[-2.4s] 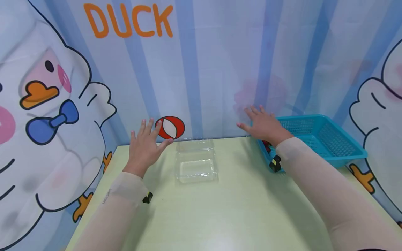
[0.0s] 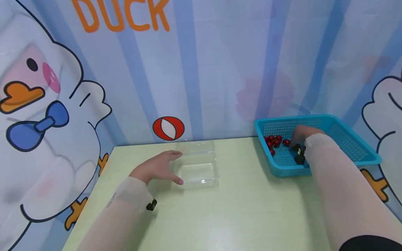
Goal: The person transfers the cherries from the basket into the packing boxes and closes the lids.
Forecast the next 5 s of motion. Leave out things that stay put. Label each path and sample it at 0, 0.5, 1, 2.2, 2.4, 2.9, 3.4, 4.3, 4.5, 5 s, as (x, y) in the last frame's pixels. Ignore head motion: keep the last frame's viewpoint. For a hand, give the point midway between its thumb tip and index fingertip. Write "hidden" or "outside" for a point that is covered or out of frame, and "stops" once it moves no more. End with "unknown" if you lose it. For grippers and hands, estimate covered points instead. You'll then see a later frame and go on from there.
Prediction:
red cherry: (295, 147) hidden hidden (274, 118) (260, 119) (225, 140) (204, 161) (199, 170) stops
right hand: (286, 144) (286, 148) (289, 140) (264, 124) (251, 126) (221, 141) (202, 161) (198, 168) (198, 167) (208, 152)

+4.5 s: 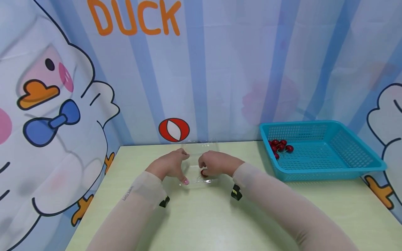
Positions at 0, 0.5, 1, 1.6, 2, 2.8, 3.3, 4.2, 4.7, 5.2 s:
red cherry: (290, 149) (290, 149) (290, 149) (290, 149) (290, 149) (289, 148) (288, 146) (266, 119) (233, 135) (214, 158)
right hand: (202, 168) (212, 153) (242, 128) (272, 132) (279, 140) (281, 146) (281, 144) (257, 126) (228, 137) (211, 158)

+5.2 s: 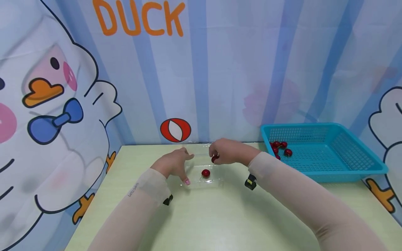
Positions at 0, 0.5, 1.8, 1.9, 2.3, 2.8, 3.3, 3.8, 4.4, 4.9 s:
red cherry: (215, 159) (208, 169) (211, 174) stops
red cherry: (288, 153) (288, 153) (288, 153) (288, 153) (288, 153) (288, 153) (288, 153) (286, 152) (290, 143) (284, 132)
right hand: (212, 159) (208, 169) (224, 144) (230, 139) (258, 130) (278, 142) (280, 149) (280, 150) (282, 143) (275, 132)

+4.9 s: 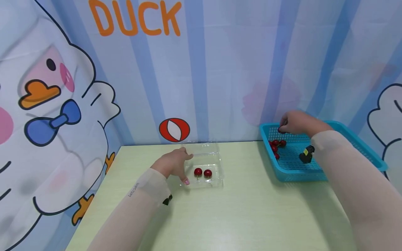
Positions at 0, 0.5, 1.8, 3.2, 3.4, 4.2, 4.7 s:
red cherry: (282, 130) (251, 134) (202, 173) (202, 177) stops
right hand: (273, 130) (245, 134) (201, 171) (248, 128) (257, 127) (275, 137) (275, 142)

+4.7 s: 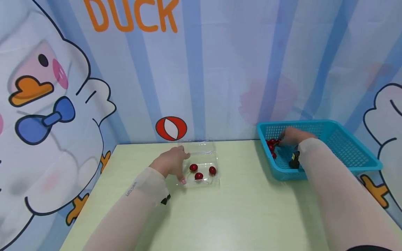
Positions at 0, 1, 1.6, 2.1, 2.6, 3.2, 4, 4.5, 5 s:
red cherry: (279, 142) (279, 133) (254, 121) (224, 138) (208, 157) (204, 168) (201, 169) stops
right hand: (272, 141) (270, 133) (246, 124) (220, 139) (206, 156) (203, 165) (237, 132) (264, 129) (264, 140)

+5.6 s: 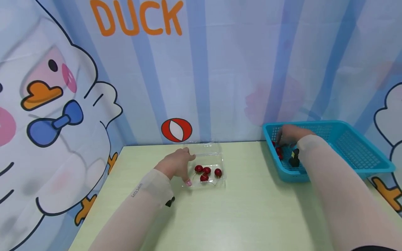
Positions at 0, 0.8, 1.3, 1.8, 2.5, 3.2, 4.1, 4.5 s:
red cherry: (277, 143) (263, 121) (227, 150) (211, 174) (212, 178) stops
right hand: (271, 142) (255, 124) (224, 150) (210, 172) (213, 161) (256, 127) (264, 141) (265, 144)

